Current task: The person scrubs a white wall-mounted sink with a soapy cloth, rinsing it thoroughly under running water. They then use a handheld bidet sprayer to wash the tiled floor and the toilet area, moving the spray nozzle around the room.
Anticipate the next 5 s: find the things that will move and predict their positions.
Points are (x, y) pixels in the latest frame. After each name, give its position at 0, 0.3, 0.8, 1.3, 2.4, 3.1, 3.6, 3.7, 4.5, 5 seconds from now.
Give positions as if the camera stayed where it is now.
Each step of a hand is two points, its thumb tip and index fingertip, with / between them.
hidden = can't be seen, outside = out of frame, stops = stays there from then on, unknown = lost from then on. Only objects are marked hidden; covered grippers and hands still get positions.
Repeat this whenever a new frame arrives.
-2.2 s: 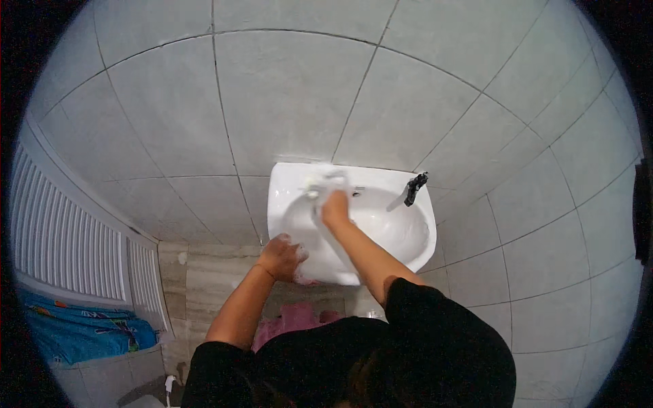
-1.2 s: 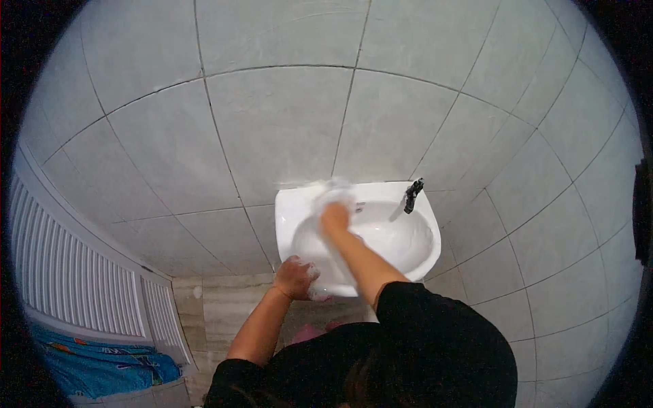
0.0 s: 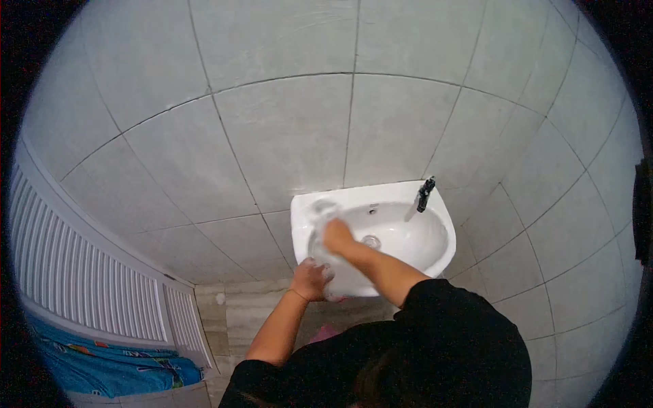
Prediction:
grey and white cleaning cloth: (324, 219) (387, 218) (374, 238) (358, 248) (416, 246) (441, 221) (424, 201) (428, 214) (396, 244) (386, 226)
left hand: (336, 297)/(326, 279) (335, 298)/(328, 279) (329, 295)/(327, 280) (337, 298)/(330, 277) (336, 299)/(324, 276) (339, 297)/(326, 276) (389, 296)/(372, 279) (383, 291)/(367, 279) (411, 199)/(403, 198) (385, 215)/(385, 217)
right hand: (326, 232)/(329, 231) (391, 229)/(391, 227) (366, 241)/(368, 239) (373, 243)/(373, 241) (413, 256)/(420, 248) (427, 235)/(430, 231) (422, 213)/(422, 201) (420, 230)/(420, 222) (400, 237)/(398, 235) (374, 218)/(369, 223)

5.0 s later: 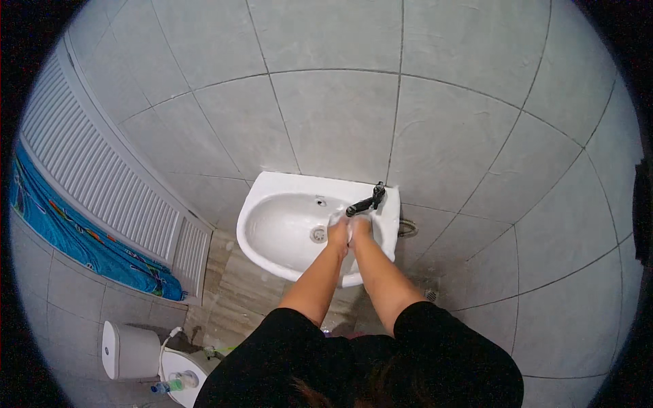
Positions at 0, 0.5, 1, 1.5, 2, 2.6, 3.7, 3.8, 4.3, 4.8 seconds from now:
grey and white cleaning cloth: (348, 224) (339, 214) (336, 205) (334, 199) (336, 219) (360, 201) (412, 202) (413, 205) (364, 265) (274, 242)
left hand: (340, 211)/(348, 215) (334, 204)/(336, 206) (293, 216)/(295, 210) (274, 231)/(272, 231) (273, 225)/(270, 227) (271, 218)/(267, 188) (266, 219)/(270, 193) (265, 218)/(269, 193) (271, 212)/(273, 190) (257, 199)/(269, 191)
right hand: (341, 213)/(338, 217) (341, 203)/(336, 208) (334, 202)/(345, 197) (326, 198)/(331, 196) (348, 204)/(353, 207) (345, 192)/(352, 195) (403, 209)/(411, 199) (402, 211)/(409, 201) (363, 265)/(371, 264) (276, 236)/(282, 240)

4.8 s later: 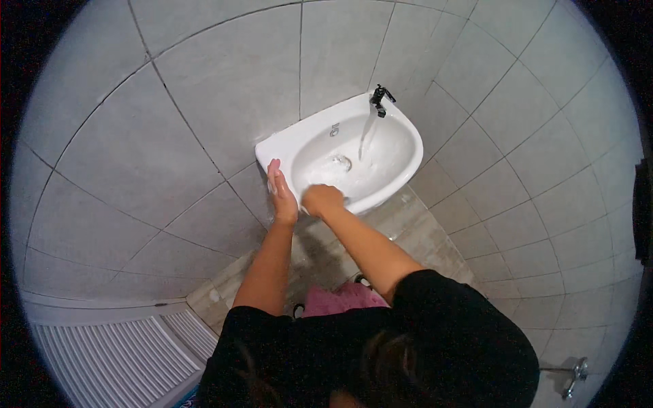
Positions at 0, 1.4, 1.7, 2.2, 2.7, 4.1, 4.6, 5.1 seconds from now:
grey and white cleaning cloth: (316, 204) (308, 114) (318, 114) (338, 130) (349, 122) (322, 166) (352, 148) (348, 132)
left hand: (280, 171)/(276, 159) (318, 190)/(312, 200) (320, 191)/(315, 200) (314, 191)/(308, 203) (312, 191)/(306, 199) (320, 188)/(312, 197) (338, 163)/(331, 165) (353, 127)/(353, 131)
right hand: (316, 194)/(319, 197) (302, 126)/(308, 117) (313, 124)/(313, 118) (332, 129)/(337, 131) (339, 119)/(346, 115) (326, 179)/(319, 175) (355, 137)/(350, 139) (354, 130)/(352, 133)

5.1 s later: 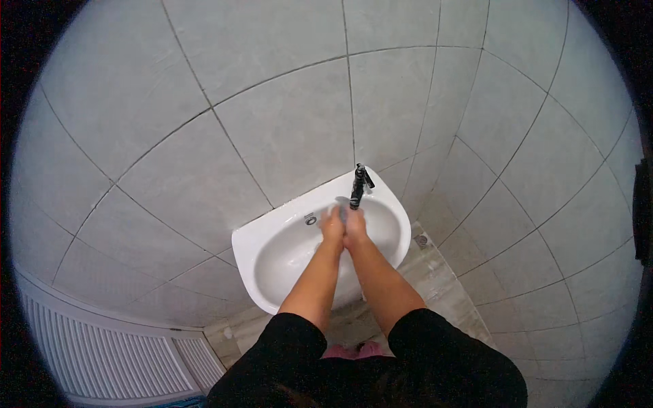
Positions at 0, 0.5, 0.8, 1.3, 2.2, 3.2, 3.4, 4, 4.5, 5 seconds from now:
grey and white cleaning cloth: (343, 211) (358, 166) (363, 165) (382, 192) (357, 234) (291, 228) (305, 203) (351, 235) (336, 287) (334, 274)
left hand: (345, 208)/(349, 210) (348, 208)/(348, 199) (333, 204)/(350, 201) (324, 203)/(348, 206) (301, 264)/(296, 256) (270, 277)/(271, 283) (272, 278)/(272, 285) (272, 278)/(270, 288) (271, 276)/(270, 281) (271, 274)/(268, 281)
right hand: (349, 209)/(351, 211) (360, 169)/(362, 161) (349, 179)/(351, 174) (391, 177)/(390, 169) (360, 248)/(359, 235) (291, 222)/(296, 217) (290, 198)/(300, 196) (355, 243)/(347, 233) (320, 303)/(321, 294) (328, 292)/(325, 287)

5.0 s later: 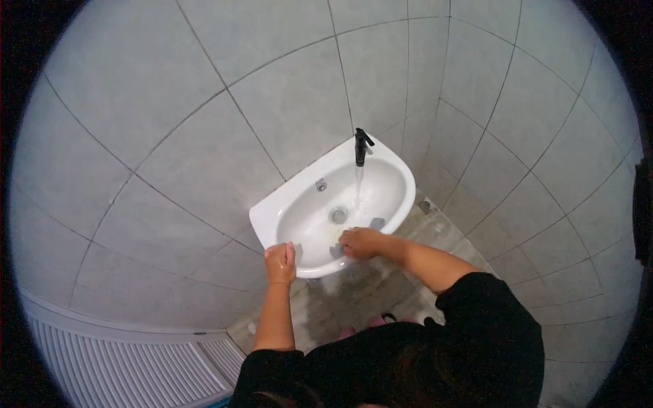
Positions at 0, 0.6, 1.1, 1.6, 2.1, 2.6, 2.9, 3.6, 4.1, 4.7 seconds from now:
grey and white cleaning cloth: (349, 238) (323, 229) (349, 226) (327, 160) (336, 218) stops
left hand: (291, 244)/(289, 253) (292, 249)/(290, 257) (292, 248)/(292, 254) (292, 249)/(290, 257) (293, 246)/(291, 255) (296, 250)/(295, 256) (311, 307)/(299, 304) outside outside outside
right hand: (348, 253)/(344, 249) (336, 227)/(331, 217) (352, 232)/(344, 231) (323, 176)/(318, 163) (366, 147)/(368, 135) (339, 170)/(342, 149) (281, 254)/(270, 246) outside outside outside

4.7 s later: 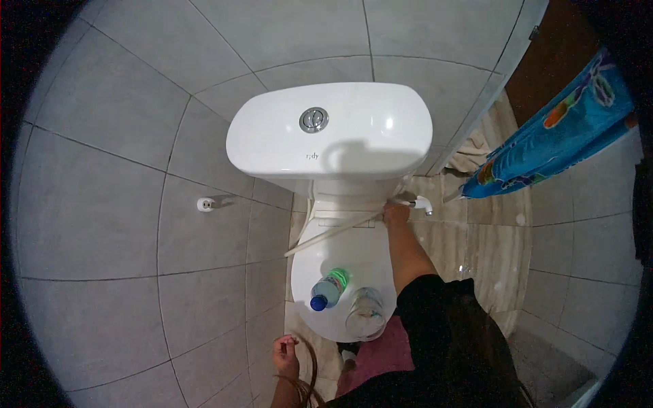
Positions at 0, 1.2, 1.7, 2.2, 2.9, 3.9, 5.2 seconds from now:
white bidet sprayer with hose: (419, 204) outside outside outside outside outside outside
left hand: (290, 341)/(290, 339) (340, 395)/(347, 384) outside outside outside outside outside
right hand: (387, 211)/(388, 206) outside outside outside outside outside outside

